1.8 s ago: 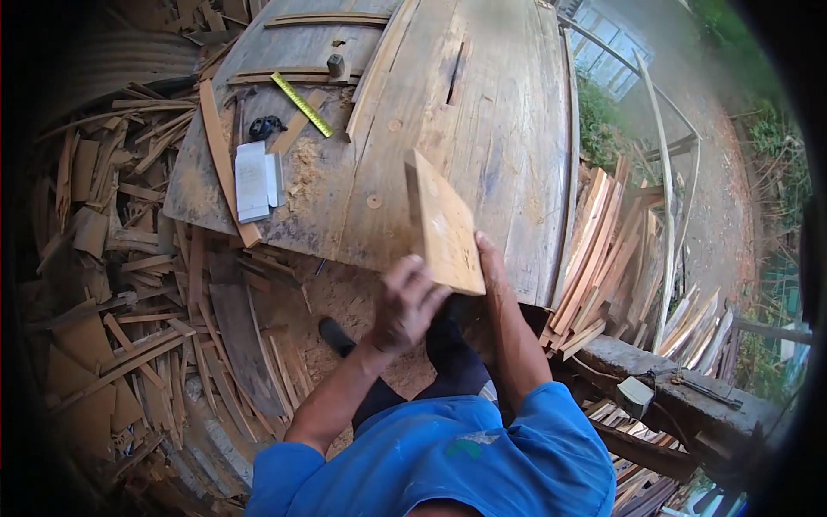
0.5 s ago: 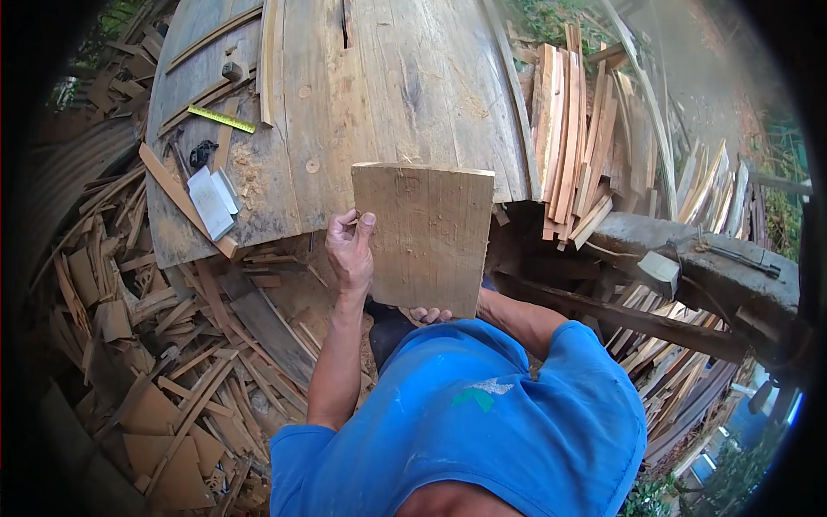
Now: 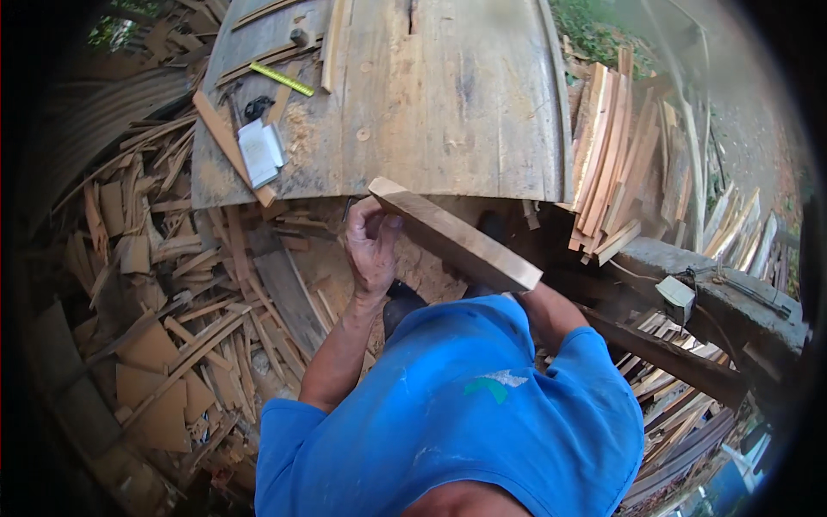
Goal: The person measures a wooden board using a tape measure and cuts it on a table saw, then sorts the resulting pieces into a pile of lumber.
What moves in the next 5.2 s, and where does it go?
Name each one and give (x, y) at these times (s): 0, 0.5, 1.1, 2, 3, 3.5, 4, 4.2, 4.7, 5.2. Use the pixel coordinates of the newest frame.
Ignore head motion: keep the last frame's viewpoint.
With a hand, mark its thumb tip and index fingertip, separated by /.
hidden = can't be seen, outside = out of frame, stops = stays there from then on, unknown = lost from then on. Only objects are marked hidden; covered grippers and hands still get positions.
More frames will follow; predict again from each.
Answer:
rectangular wooden board: (452, 242) (442, 264) (397, 244) (387, 259) (365, 264) (379, 260) (401, 251) (400, 249) (436, 222) (423, 188)
left hand: (395, 215)/(387, 204) (386, 262)/(364, 234) (340, 280)/(345, 252) (334, 315)/(310, 291) (304, 314)/(299, 322) (312, 302)/(304, 302) (346, 295)/(310, 273) (338, 277)/(315, 251) (364, 247)/(351, 216) (355, 203)/(359, 198)
right hand: (443, 236)/(429, 256) (425, 217)/(418, 228) (443, 160)/(433, 157) (465, 217)/(460, 176) (479, 233)/(487, 207) (480, 224)/(483, 188) (470, 234)/(472, 208) (476, 219)/(472, 194) (506, 174)/(489, 183) (502, 162)/(486, 158)

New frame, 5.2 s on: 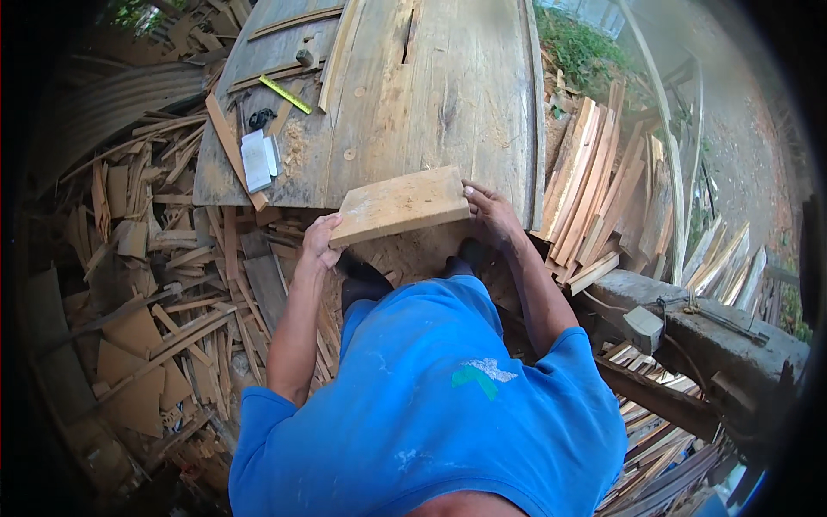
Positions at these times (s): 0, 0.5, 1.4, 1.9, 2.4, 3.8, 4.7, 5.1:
rectangular wooden board: (401, 207) (399, 170) (395, 166) (392, 162) (397, 165) (445, 190) (444, 263) (439, 264)
left hand: (341, 214)/(345, 211) (345, 164)/(352, 172) (336, 151)/(350, 163) (335, 149)/(347, 157) (349, 177)/(348, 177) (391, 163)/(385, 128) (439, 295)/(418, 245) (421, 282)/(387, 254)
right hand: (471, 188)/(460, 184) (470, 158)/(454, 169) (449, 174)/(454, 162) (450, 169)/(453, 158) (442, 209)/(441, 177) (489, 224)/(474, 233) (439, 224)/(435, 230) (441, 216)/(445, 225)

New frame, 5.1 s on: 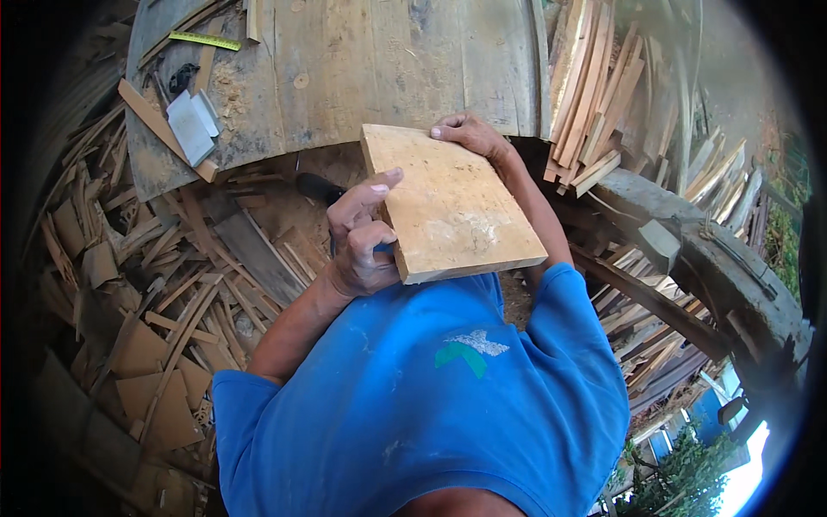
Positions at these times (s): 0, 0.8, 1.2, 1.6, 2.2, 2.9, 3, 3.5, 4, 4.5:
rectangular wooden board: (447, 204) (442, 210) (436, 209) (433, 206) (445, 208) (447, 196) (436, 199) (416, 200) (406, 194) (373, 187)
left hand: (439, 246)/(393, 229) (414, 246)/(367, 221) (403, 257)/(361, 236) (396, 262)/(357, 240) (406, 230)/(363, 203) (382, 212)/(366, 180) (376, 214)/(359, 182) (358, 237)/(338, 210) (353, 253)/(323, 228) (290, 250)/(287, 203)
right hand: (430, 134)/(435, 143) (429, 161)/(443, 173) (439, 143)/(447, 149) (443, 133)/(449, 139) (425, 168)/(431, 182) unknown

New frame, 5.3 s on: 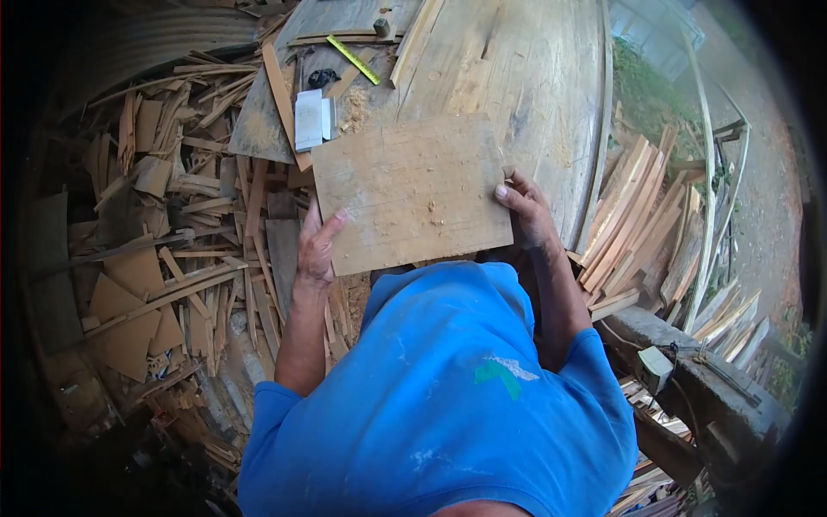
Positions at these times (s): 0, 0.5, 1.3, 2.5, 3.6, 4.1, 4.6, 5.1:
rectangular wooden board: (412, 193) (418, 194) (404, 200) (427, 213) (451, 208) (480, 219) (495, 233) (504, 235)
left hand: (343, 212)/(338, 182) (341, 207)/(344, 180) (340, 224)/(319, 191) (353, 225)/(327, 211) (371, 196)/(354, 171) (421, 212)/(412, 176) (499, 260)/(482, 186) (533, 280)/(497, 190)
right hand: (498, 188)/(486, 170) (502, 189)/(491, 161) (479, 219)/(484, 182) (503, 208)/(514, 186) (514, 221)/(528, 205) (528, 245)/(537, 223) (516, 244)/(498, 232) (498, 238)/(472, 228)

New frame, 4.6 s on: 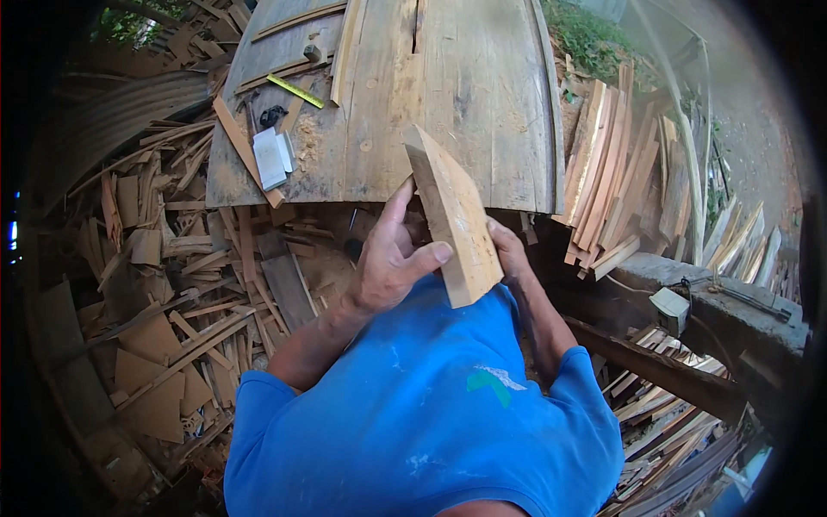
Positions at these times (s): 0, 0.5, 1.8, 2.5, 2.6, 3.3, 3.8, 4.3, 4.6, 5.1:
rectangular wooden board: (454, 217) (461, 216) (481, 267) (496, 285) (497, 284) (462, 239) (434, 198) (440, 189) (450, 195) (460, 199)
left hand: (441, 241)/(415, 175) (479, 251)/(430, 174) (467, 214)/(462, 199) (480, 251)/(479, 224) (478, 255)/(477, 225) (402, 197)/(406, 173) (401, 213)/(380, 173) (399, 209)/(379, 165) (402, 222)/(388, 179) (390, 225)/(379, 199)
right hand: (487, 222)/(467, 216) (466, 221)/(439, 218) (481, 244)/(460, 242) (491, 249)/(469, 243) (492, 248)/(470, 243) (505, 208)/(492, 203) (515, 185)/(509, 175) (512, 183)/(512, 164) (510, 188)/(514, 165) (511, 195)/(525, 169)

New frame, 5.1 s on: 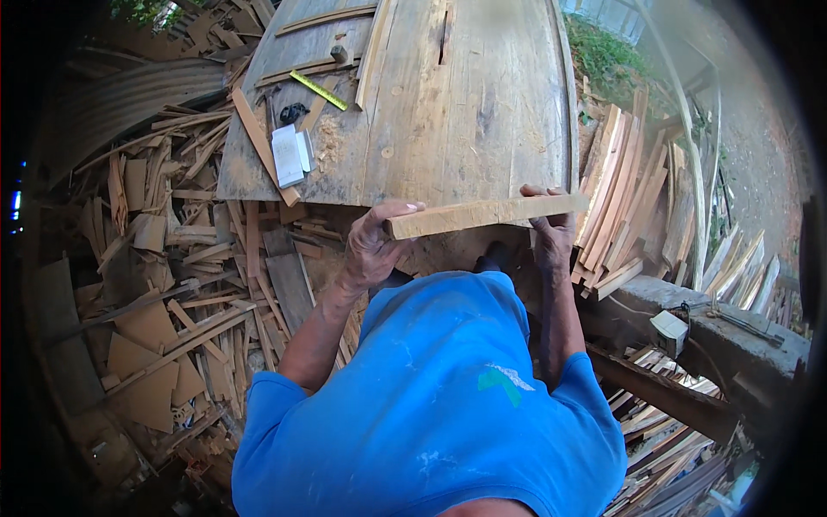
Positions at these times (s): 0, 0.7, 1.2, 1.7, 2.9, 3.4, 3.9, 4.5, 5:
rectangular wooden board: (486, 215) (464, 214) (450, 209) (437, 217) (401, 239) (398, 240) (400, 234) (414, 232) (430, 164)
left hand: (418, 234)/(411, 209) (403, 226)/(396, 208) (390, 220)/(381, 213) (332, 205)/(369, 186) (355, 261)/(323, 229) (318, 237)/(318, 219) (308, 228)/(323, 213) (331, 223)/(340, 202) (367, 164)/(379, 184)
right hand: (532, 214)/(546, 190) (534, 233)/(539, 208) (533, 223)/(539, 218) (520, 238)/(532, 229) (462, 248)/(485, 200) (471, 233)/(478, 196) (501, 208)/(489, 187) (503, 220)/(491, 190) (484, 163)/(472, 174)

